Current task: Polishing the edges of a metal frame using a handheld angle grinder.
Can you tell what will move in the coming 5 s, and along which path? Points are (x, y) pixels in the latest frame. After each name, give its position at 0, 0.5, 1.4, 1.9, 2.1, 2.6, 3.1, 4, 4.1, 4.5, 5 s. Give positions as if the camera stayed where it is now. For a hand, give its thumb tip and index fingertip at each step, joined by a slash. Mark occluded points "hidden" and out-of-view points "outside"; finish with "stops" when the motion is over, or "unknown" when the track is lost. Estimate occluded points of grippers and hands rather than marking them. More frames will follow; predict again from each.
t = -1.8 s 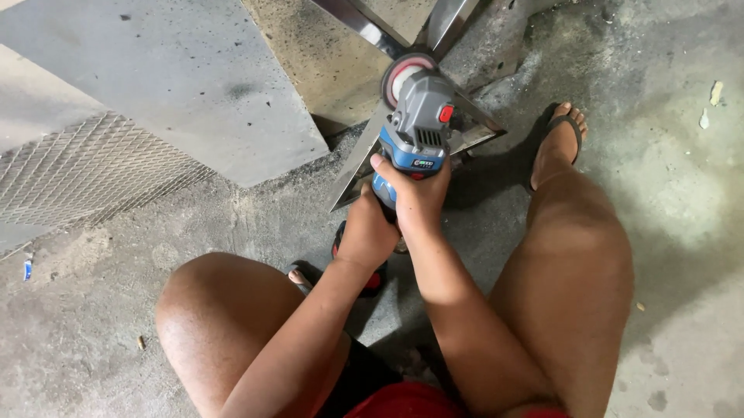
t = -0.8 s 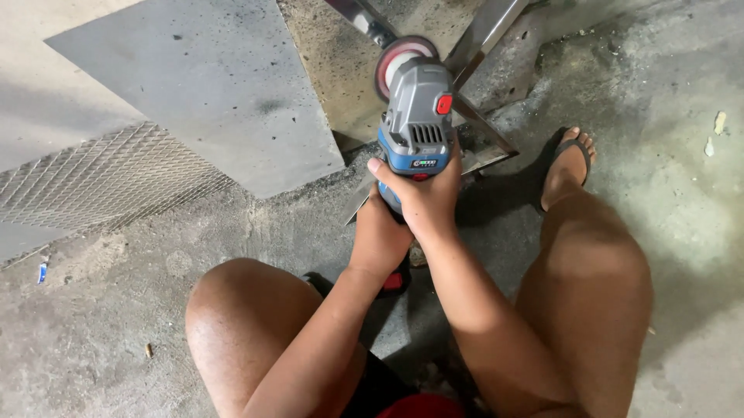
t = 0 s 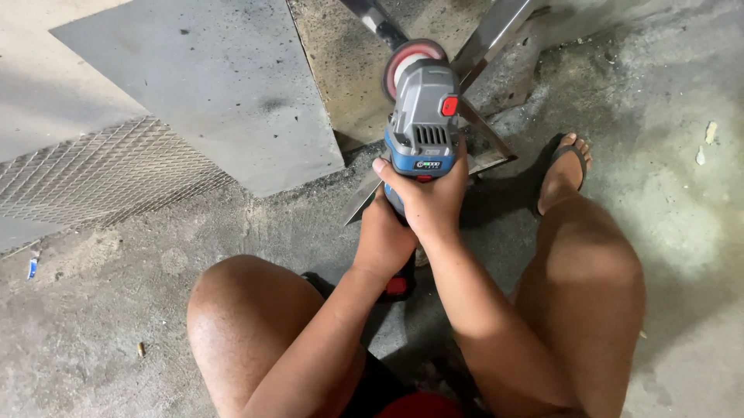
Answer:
blue and gray cordless angle grinder: (415, 161) (398, 162) (410, 160) (419, 158) (414, 155) (423, 168) (437, 173) (430, 169) (423, 165) (426, 160) (443, 169)
left hand: (422, 223)/(396, 195) (419, 222)/(393, 194) (424, 224)/(398, 197) (427, 220)/(399, 193) (427, 219)/(400, 192) (432, 225)/(404, 196) (434, 227)/(409, 203) (426, 223)/(399, 191) (424, 220)/(396, 190) (422, 220)/(397, 191) (428, 225)/(403, 191)
right hand: (369, 164)/(423, 128) (354, 165)/(404, 119) (364, 163)/(415, 122) (371, 157)/(428, 121) (363, 155)/(423, 113) (379, 167)/(431, 137) (402, 167)/(445, 150) (391, 164)/(438, 147) (381, 161)/(433, 140) (381, 155)/(433, 133) (411, 152)/(459, 145)

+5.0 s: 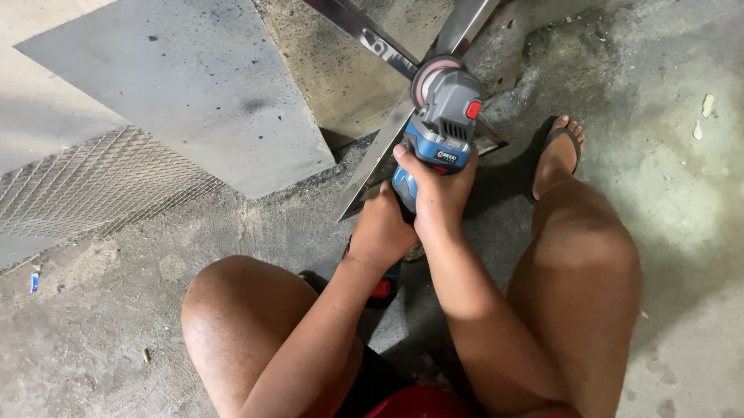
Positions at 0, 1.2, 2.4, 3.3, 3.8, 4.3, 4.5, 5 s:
blue and gray cordless angle grinder: (425, 159) (441, 175) (434, 163) (418, 147) (429, 173) (429, 176) (429, 175) (433, 170)
left hand: (416, 217)/(389, 185) (453, 233)/(423, 234) (454, 220)/(402, 230) (439, 211)/(407, 216) (437, 241)/(405, 234) (413, 247)/(391, 211) (414, 239)/(390, 206) (420, 226)/(392, 196)
right hand: (388, 145)/(439, 133) (446, 131)/(451, 131) (436, 112)/(432, 117) (392, 93)/(412, 97) (416, 140)/(446, 126) (411, 158)/(438, 154) (412, 158)/(437, 154) (414, 153)/(441, 150)

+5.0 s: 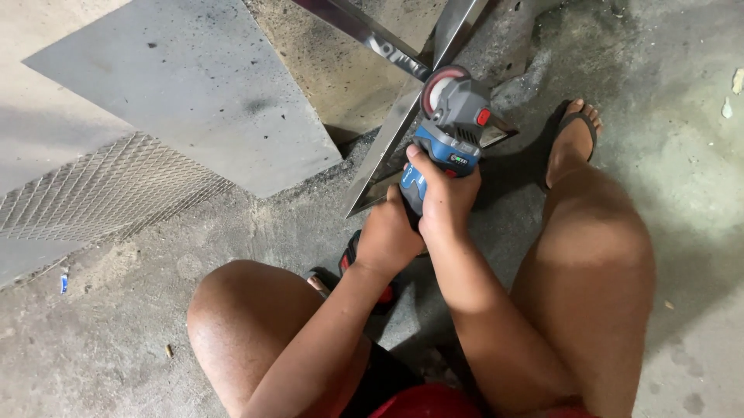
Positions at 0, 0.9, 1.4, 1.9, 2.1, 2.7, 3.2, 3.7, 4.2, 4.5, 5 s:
blue and gray cordless angle grinder: (432, 163) (427, 155) (425, 152) (426, 151) (421, 144) (422, 137) (426, 124) (428, 125) (414, 125) (396, 116) (407, 130)
left hand: (421, 221)/(393, 190) (422, 222)/(390, 183) (418, 217)/(386, 180) (416, 216)/(384, 180) (415, 210)/(381, 176) (422, 210)/(384, 170) (432, 213)/(398, 172) (434, 212)/(400, 174) (425, 206)/(387, 169) (414, 198)/(369, 157) (416, 208)/(373, 165)
right hand: (410, 146)/(440, 142) (387, 144)/(432, 127) (385, 135)/(440, 120) (387, 132)/(439, 123) (375, 129)/(433, 114) (374, 121)/(433, 101) (373, 102)/(431, 89) (380, 99)/(429, 88) (350, 111)/(407, 94) (336, 110)/(397, 90) (353, 115)/(414, 92)

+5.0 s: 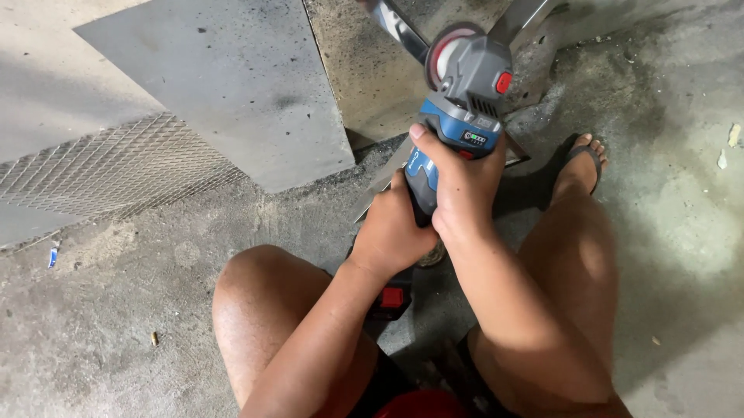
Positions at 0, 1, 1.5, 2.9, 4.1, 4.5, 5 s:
blue and gray cordless angle grinder: (443, 144) (427, 139) (425, 148) (430, 147) (447, 167) (452, 171) (452, 179)
left hand: (439, 219)/(400, 174) (432, 206)/(386, 164) (433, 215)/(386, 172) (440, 210)/(390, 171) (437, 228)/(402, 191) (439, 231)/(407, 195) (436, 236)/(408, 201)
right hand: (401, 123)/(457, 110) (378, 127)/(447, 101) (375, 136)/(441, 111) (380, 139)/(442, 113) (415, 155)/(459, 142) (428, 161)/(464, 153) (437, 164)/(468, 161)

